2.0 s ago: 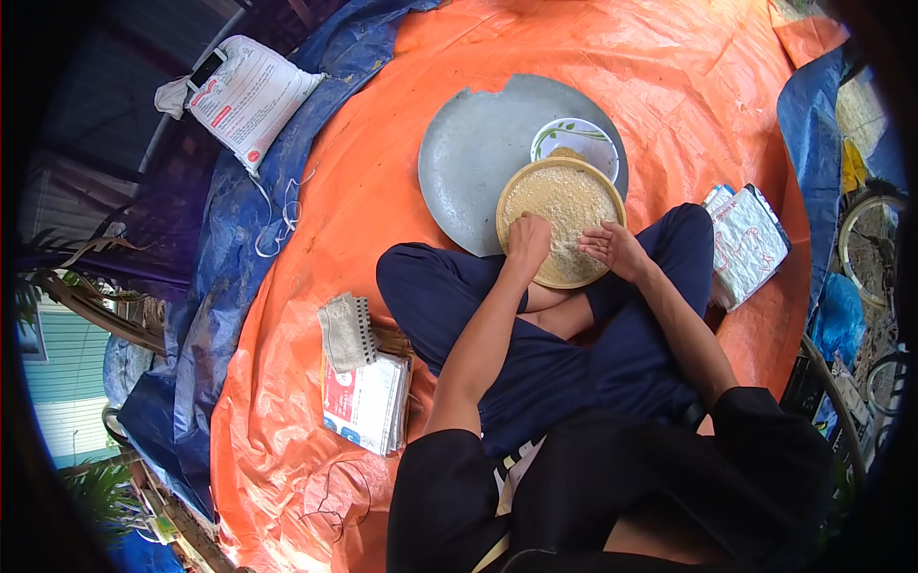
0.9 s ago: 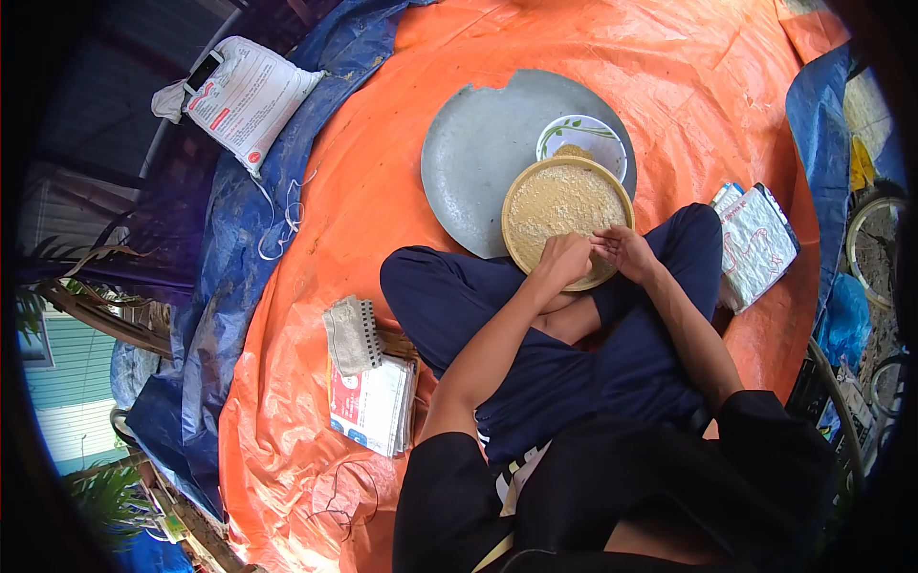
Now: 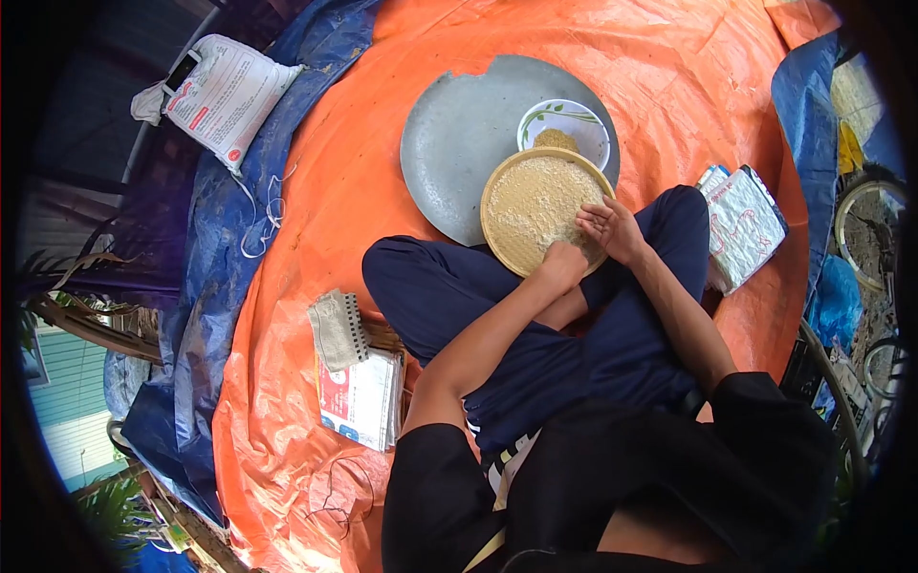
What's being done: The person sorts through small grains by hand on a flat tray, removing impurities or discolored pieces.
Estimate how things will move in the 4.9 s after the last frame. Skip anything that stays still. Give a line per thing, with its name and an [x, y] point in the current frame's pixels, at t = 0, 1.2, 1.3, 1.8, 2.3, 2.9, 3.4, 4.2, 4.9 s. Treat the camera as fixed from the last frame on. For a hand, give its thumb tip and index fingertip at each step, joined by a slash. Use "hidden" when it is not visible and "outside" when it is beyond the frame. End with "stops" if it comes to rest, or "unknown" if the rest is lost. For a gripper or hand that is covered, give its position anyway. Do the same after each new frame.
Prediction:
round woven bamboo tray of grains: [548, 213] [548, 213] [548, 213] [548, 213] [548, 213] [548, 213] [554, 209] [542, 191] [537, 191]
left hand: [567, 279]/[567, 273] [592, 193]/[592, 172] [597, 202]/[598, 179] [611, 237]/[606, 222] [599, 242]/[597, 239] [542, 178]/[528, 161] [490, 173]/[489, 199] [467, 167]/[473, 190] [475, 171]/[482, 193]
right hand: [605, 196]/[582, 207] [641, 191]/[615, 192] [640, 191]/[614, 191] [643, 189]/[617, 189] [642, 189]/[615, 190] [645, 190]/[620, 190] [646, 188]/[621, 190] [658, 189]/[633, 186] [660, 190]/[636, 186]

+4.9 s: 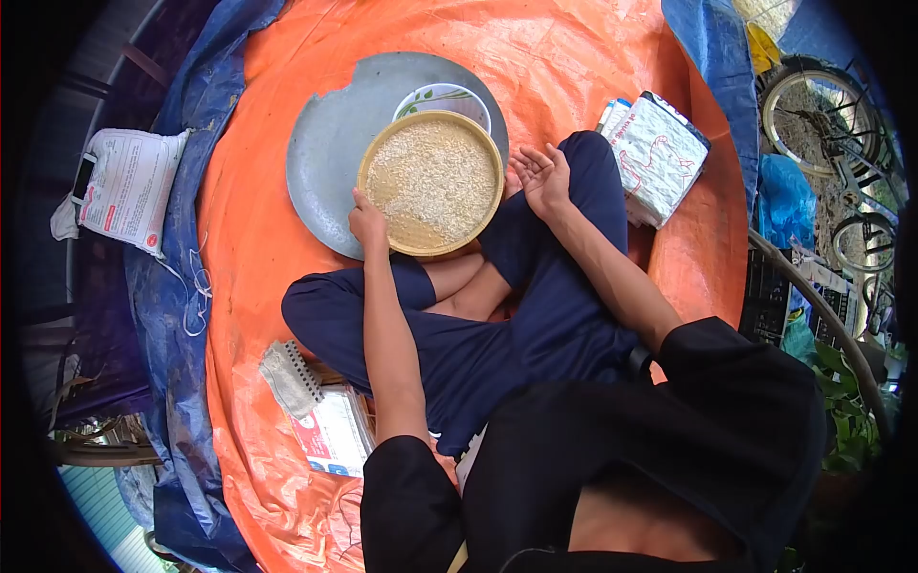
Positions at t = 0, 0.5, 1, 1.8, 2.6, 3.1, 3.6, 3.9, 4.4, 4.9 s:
round woven bamboo tray of grains: [430, 183] [448, 203] stops
left hand: [358, 188]/[375, 205] [376, 192]/[384, 213] [438, 224]/[432, 220] [454, 214]/[446, 209] [451, 212]/[444, 212] [452, 212]/[445, 212] [406, 188]/[402, 190] [382, 187]/[378, 188] [391, 189]/[388, 191] [398, 190]/[393, 191]
right hand: [550, 146]/[523, 150] [545, 148]/[519, 151] [537, 149]/[509, 155] [499, 161]/[476, 178] [492, 164]/[470, 184] [490, 166]/[470, 185] stops

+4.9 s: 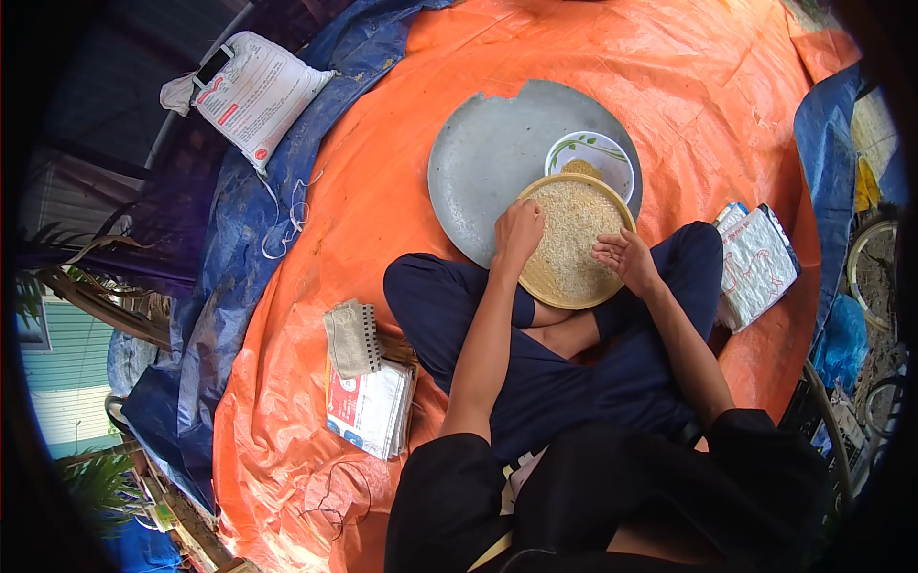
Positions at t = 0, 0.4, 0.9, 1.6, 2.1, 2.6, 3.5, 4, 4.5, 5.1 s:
left hand: [540, 214]/[534, 213] [506, 210]/[494, 197] [509, 218]/[509, 212] [508, 220]/[510, 208] [504, 221]/[507, 209] [527, 212]/[522, 196] [584, 252]/[577, 223] stops

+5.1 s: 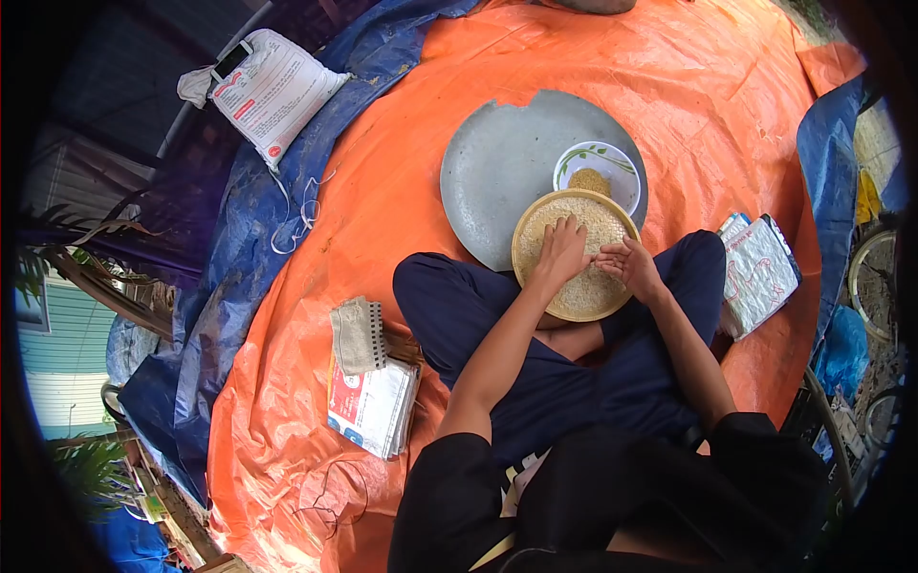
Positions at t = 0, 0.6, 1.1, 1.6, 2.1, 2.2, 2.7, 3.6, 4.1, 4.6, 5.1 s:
left hand: [587, 257]/[582, 231] [586, 258]/[584, 232] [587, 254]/[591, 240] [566, 242]/[566, 229] [563, 245]/[561, 233] [563, 246]/[560, 234] [576, 255]/[575, 245] [565, 237]/[565, 233] [594, 234]/[594, 224] [584, 234]/[580, 223] [599, 238]/[597, 231]
right hand: [627, 234]/[603, 249] [625, 235]/[601, 250] [626, 235]/[602, 249] [626, 234]/[602, 249] [626, 234]/[602, 249] [626, 234]/[602, 249] [626, 234]/[601, 251] [626, 234]/[602, 251] [627, 236]/[601, 250] [622, 241]/[601, 250] [640, 233]/[619, 236]

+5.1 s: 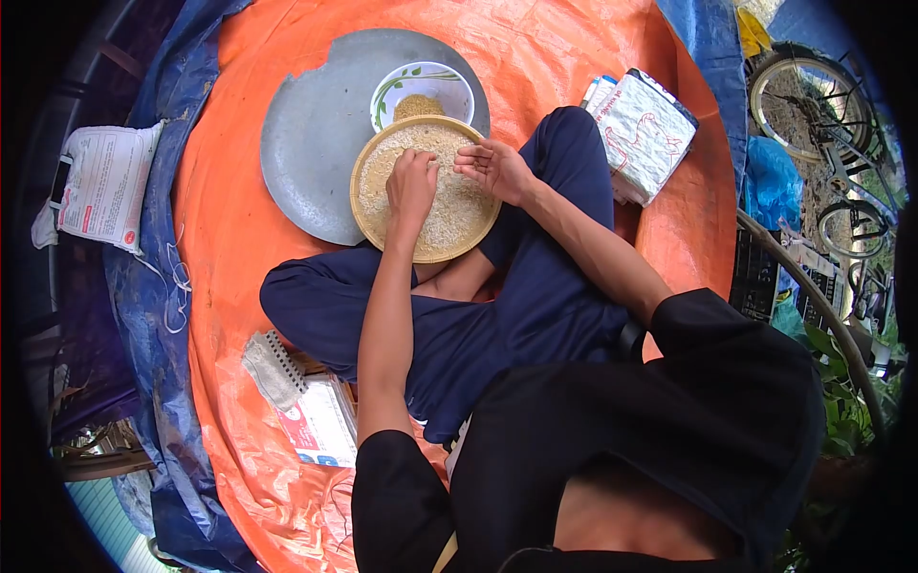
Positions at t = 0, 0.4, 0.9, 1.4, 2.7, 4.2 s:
left hand: [438, 165]/[433, 158] [451, 166]/[446, 163] [442, 165]/[441, 162] [434, 156]/[431, 157] [461, 165]/[453, 162] [457, 153]/[455, 147]
right hand: [482, 140]/[460, 153] [490, 133]/[467, 145] [484, 135]/[463, 149] [476, 140]/[455, 157] [473, 143]/[456, 159] [499, 132]/[480, 142]

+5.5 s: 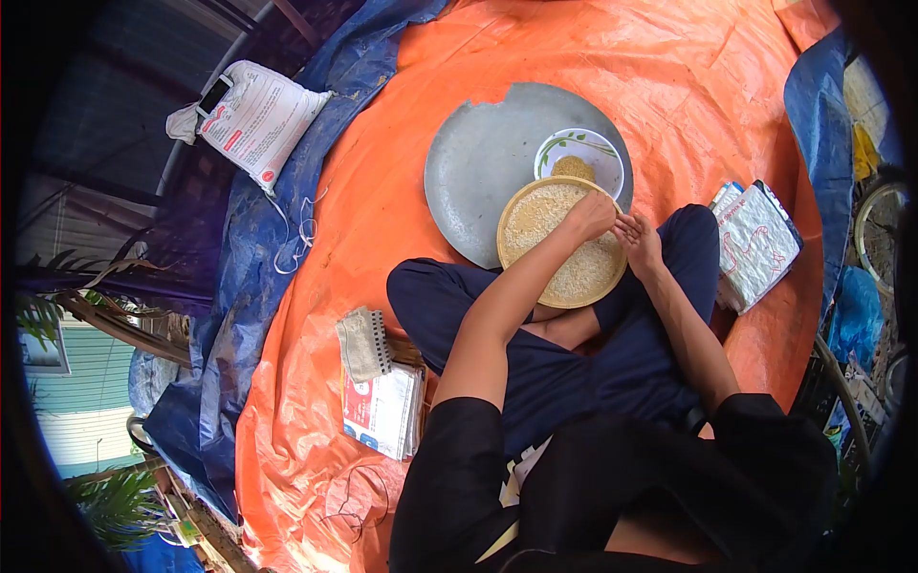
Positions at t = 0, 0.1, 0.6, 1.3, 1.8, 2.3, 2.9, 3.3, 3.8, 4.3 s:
left hand: [603, 218]/[599, 216] [601, 221]/[596, 218] [570, 238]/[566, 233] [591, 246]/[589, 237] [595, 248]/[595, 238] [592, 248]/[592, 238] [594, 252]/[592, 239] stops
right hand: [638, 214]/[619, 216] [638, 214]/[619, 216] [623, 215]/[604, 223] [603, 225]/[585, 237] stops

